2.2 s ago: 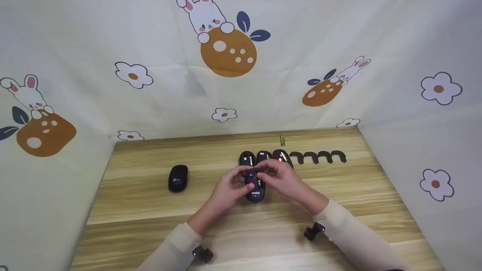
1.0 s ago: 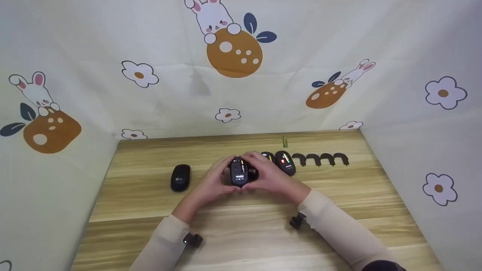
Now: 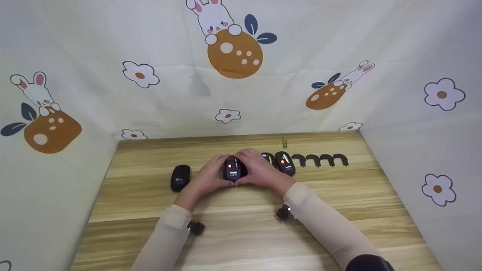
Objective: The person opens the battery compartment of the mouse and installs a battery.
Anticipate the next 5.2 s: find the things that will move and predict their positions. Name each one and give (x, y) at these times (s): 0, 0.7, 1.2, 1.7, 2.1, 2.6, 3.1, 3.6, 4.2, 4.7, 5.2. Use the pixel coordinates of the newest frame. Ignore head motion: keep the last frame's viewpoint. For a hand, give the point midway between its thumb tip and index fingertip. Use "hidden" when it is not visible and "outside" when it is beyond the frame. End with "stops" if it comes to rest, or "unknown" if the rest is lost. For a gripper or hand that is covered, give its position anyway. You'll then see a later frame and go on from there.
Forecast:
black wireless mouse: (180, 178) (180, 178) (180, 178) (180, 178) (180, 178) (180, 178) (181, 177) (181, 178) (189, 176) (206, 176) (222, 177)
left hand: (229, 171) (229, 172) (229, 172) (225, 169) (200, 166) (178, 169) (176, 179) (177, 181) (185, 179) (200, 179) (217, 179)
right hand: (231, 171) (231, 173) (231, 172) (226, 171) (208, 176) (187, 179) (182, 179) (179, 182) (188, 179) (205, 178) (221, 178)

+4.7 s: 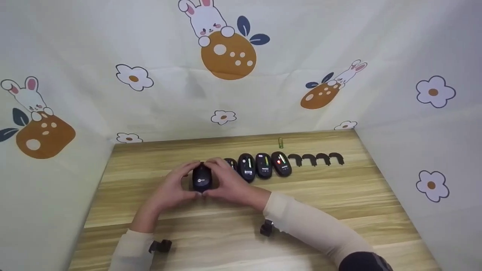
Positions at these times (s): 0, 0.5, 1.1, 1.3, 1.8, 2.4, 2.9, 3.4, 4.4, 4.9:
black wireless mouse: (202, 178) (218, 179) (234, 180) (238, 180) (247, 180) (247, 180) (248, 179) (249, 178) (248, 185) (248, 186)
left hand: (197, 181) (213, 181) (228, 181) (233, 182) (242, 182) stops
right hand: (201, 180) (217, 180) (233, 181) (237, 182) (245, 183) (246, 183) (247, 182) (249, 181) (245, 178) (246, 176)

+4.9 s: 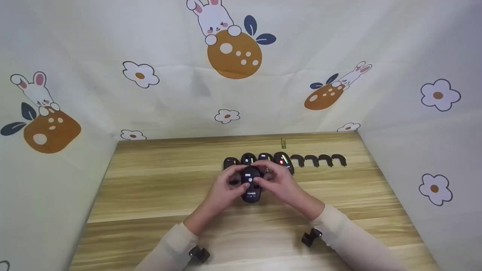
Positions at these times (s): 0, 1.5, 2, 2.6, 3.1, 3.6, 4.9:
black curved battery cover: (253, 172) (334, 151) (352, 151) (353, 155) (352, 157) hidden (352, 158)
right hand: (249, 175) (334, 151) (352, 151) (354, 156) (353, 158) (328, 146) (281, 146)

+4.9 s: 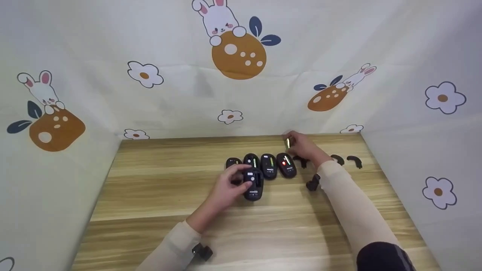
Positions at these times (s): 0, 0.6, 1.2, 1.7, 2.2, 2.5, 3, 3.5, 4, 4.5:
green AA battery: (288, 143) (281, 141) (276, 150) (267, 163) (261, 172) (260, 175) stops
right hand: (283, 147) (278, 140) (272, 150) (263, 159) (256, 169) (255, 172) (253, 172) (252, 173) stops

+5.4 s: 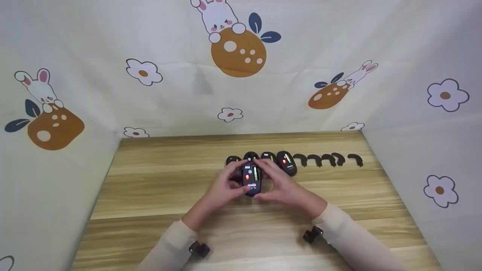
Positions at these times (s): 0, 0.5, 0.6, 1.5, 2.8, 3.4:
black wireless mouse: (252, 179) (244, 176) (241, 174) (222, 169) (215, 169) (214, 170)
green AA battery: (255, 174) (248, 170) (245, 168) (226, 164) (219, 164) (217, 165)
left hand: (246, 176) (239, 178) (236, 177) (217, 172) (211, 172) (210, 173)
right hand: (251, 180) (244, 176) (241, 176) (222, 171) (213, 173) (213, 173)

